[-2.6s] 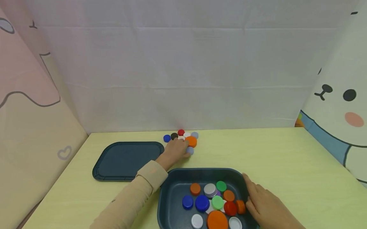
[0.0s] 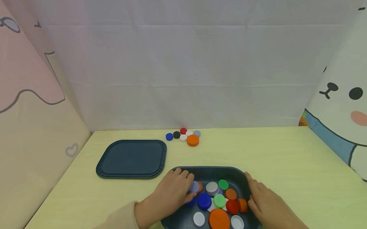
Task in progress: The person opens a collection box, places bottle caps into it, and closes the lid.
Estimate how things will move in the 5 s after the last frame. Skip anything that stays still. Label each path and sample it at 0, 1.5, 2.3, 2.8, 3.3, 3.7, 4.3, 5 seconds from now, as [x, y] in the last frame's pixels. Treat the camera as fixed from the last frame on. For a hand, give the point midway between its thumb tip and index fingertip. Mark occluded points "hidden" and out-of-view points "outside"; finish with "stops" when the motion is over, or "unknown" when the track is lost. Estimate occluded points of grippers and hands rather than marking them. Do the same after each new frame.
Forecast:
pale blue bottle cap: [194, 187] hidden [188, 182] stops
left hand: [192, 188] [189, 186] [190, 164] [188, 150] [183, 141] [182, 136] [185, 134] [193, 140]

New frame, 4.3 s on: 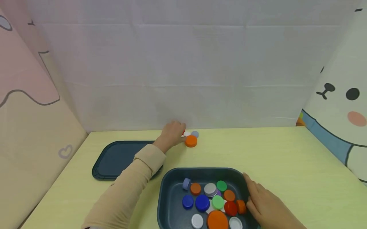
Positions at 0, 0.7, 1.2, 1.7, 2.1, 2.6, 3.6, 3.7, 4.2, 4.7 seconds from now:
large orange bottle cap: [191, 141] [191, 141] [192, 141] [192, 142] [193, 143] [192, 141] [191, 148] [191, 152] [193, 177] [194, 192]
left hand: [183, 135] [191, 141] [190, 142] [190, 143] [191, 143] [190, 142] [188, 151] [188, 155] [191, 181] [192, 194]

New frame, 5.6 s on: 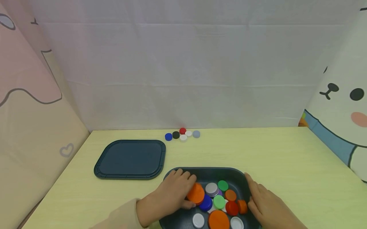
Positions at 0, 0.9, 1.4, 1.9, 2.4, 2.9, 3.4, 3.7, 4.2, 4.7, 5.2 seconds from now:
white bottle cap: [183, 138] [183, 138] [183, 138] [183, 138] [183, 138] [185, 138] [184, 136] [183, 138] [182, 158] [182, 190] [181, 196]
left hand: [194, 195] [188, 153] [178, 141] [179, 138] [181, 138] [182, 140] [182, 138] [181, 140] [179, 162] [178, 191] [176, 196]

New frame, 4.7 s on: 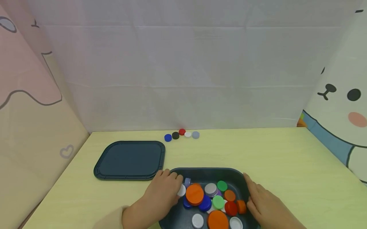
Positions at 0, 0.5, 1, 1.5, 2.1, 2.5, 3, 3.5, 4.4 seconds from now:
left hand: [178, 192] [175, 197] [178, 194] [177, 165] [168, 138] stops

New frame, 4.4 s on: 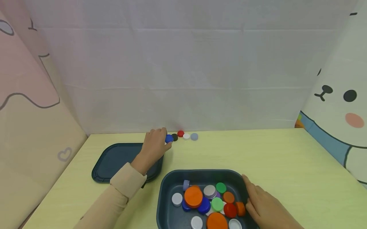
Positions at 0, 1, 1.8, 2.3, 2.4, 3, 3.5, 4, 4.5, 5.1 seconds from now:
dark blue bottle cap: [169, 139] [178, 202] [179, 218] stops
left hand: [167, 141] [177, 203] [177, 217] [178, 182] [177, 175] [172, 142] [171, 137] stops

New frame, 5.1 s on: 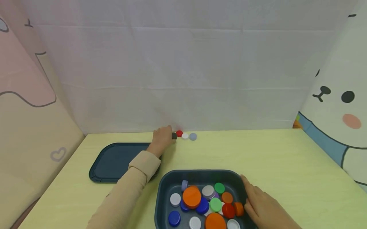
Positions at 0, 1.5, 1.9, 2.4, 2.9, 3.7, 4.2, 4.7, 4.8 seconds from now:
black bottle cap: [174, 135] hidden [177, 205] stops
left hand: [172, 138] [174, 205] [175, 207] [179, 178] [180, 145] [179, 136] stops

